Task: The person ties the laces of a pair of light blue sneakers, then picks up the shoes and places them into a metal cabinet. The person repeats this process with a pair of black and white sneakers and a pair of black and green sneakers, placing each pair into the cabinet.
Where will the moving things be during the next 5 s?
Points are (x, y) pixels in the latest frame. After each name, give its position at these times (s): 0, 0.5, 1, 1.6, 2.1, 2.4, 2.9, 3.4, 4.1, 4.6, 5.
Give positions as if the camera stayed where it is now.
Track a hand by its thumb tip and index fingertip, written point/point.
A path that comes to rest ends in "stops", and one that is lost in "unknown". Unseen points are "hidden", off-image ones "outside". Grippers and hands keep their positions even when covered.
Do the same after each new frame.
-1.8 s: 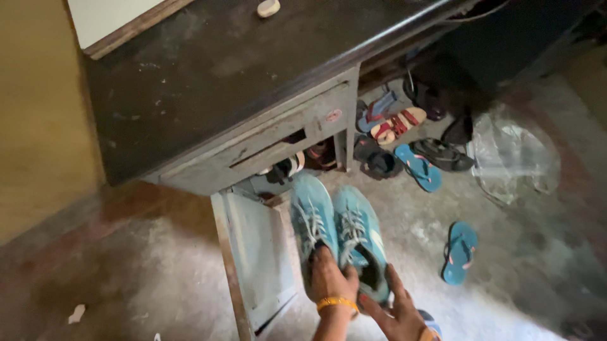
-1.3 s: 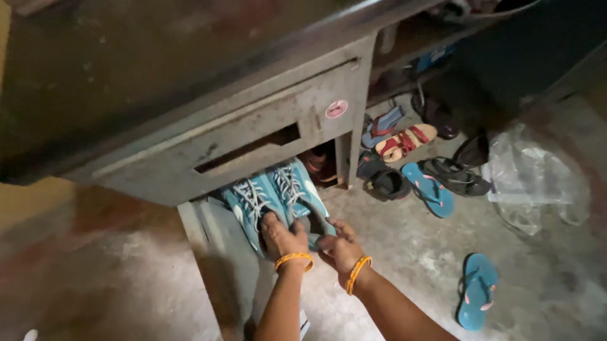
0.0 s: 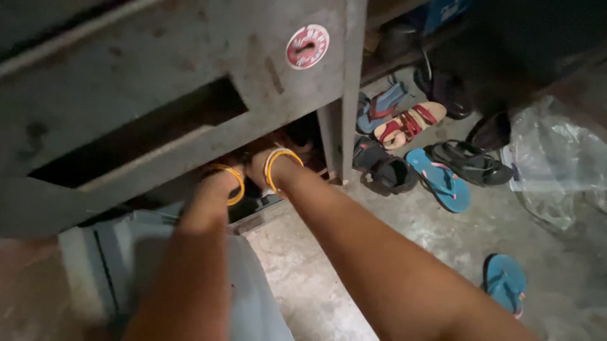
left hand: (229, 148)/(215, 138) (296, 216)/(277, 175) outside/(483, 278) unknown
right hand: (258, 176)/(257, 171) (307, 225)/(295, 182) outside/(557, 293) unknown

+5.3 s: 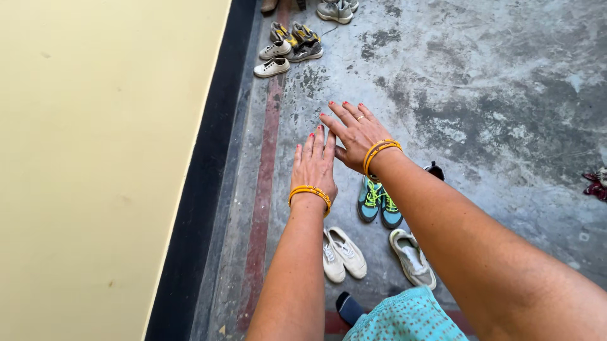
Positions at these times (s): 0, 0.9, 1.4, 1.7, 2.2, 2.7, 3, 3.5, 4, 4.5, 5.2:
teal and black sneakers with neon green laces: (379, 202) (379, 202) (379, 202) (384, 206) (384, 203) (364, 157) (347, 126) (299, 175) outside outside outside
left hand: (324, 170)/(330, 129) (354, 155)/(362, 130) (367, 184)/(372, 166) (369, 194)/(375, 177) (367, 197)/(374, 180) (357, 177)/(363, 160) (351, 158)/(338, 125) (304, 209)/(277, 175) outside outside outside
right hand: (334, 146)/(325, 116) (374, 142)/(374, 126) (389, 184)/(392, 176) (381, 193)/(395, 194) (380, 193)/(388, 195) (361, 169)/(361, 167) (350, 142)/(349, 140) (298, 176)/(287, 178) outside outside outside

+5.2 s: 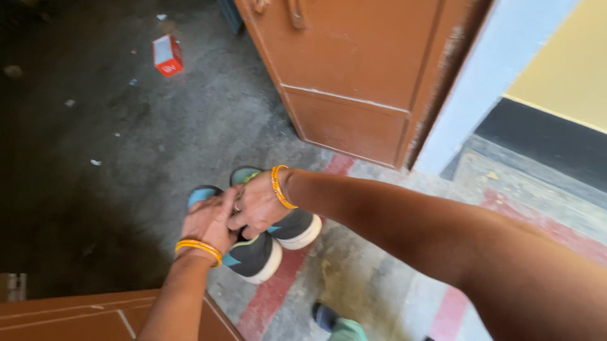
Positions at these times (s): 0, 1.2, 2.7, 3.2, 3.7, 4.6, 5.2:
teal and black sneakers with neon green laces: (254, 225) (105, 70) outside outside outside hidden hidden
grey metal cabinet door: (230, 14) (230, 14) (230, 14) (230, 14) (231, 6) outside outside
left hand: (230, 226)/(234, 197) (131, 92)/(132, 79) outside outside outside outside outside
right hand: (256, 227)/(249, 228) (129, 86)/(133, 71) outside outside outside outside outside

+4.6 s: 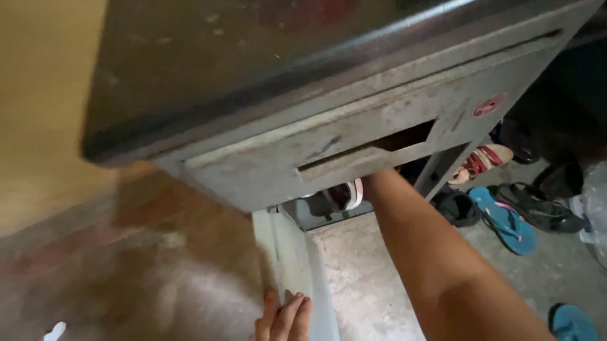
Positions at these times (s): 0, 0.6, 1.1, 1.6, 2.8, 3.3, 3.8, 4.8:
grey metal cabinet door: (296, 279) (280, 265) (280, 265) (280, 265) (280, 265) hidden hidden hidden
left hand: (307, 308)/(303, 288) (366, 288)/(358, 227) (364, 295)/(359, 228) outside unknown
right hand: (333, 139)/(340, 127) (359, 197)/(371, 165) (375, 299)/(379, 231) outside unknown

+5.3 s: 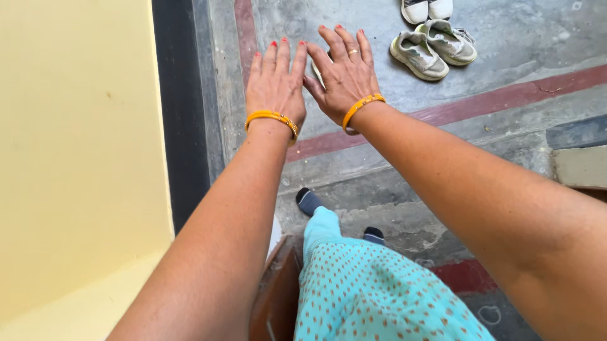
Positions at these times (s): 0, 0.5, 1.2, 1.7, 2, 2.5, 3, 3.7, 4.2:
left hand: (294, 75)/(297, 33) outside outside outside outside outside outside outside outside
right hand: (304, 71)/(305, 37) outside outside outside outside outside outside outside outside

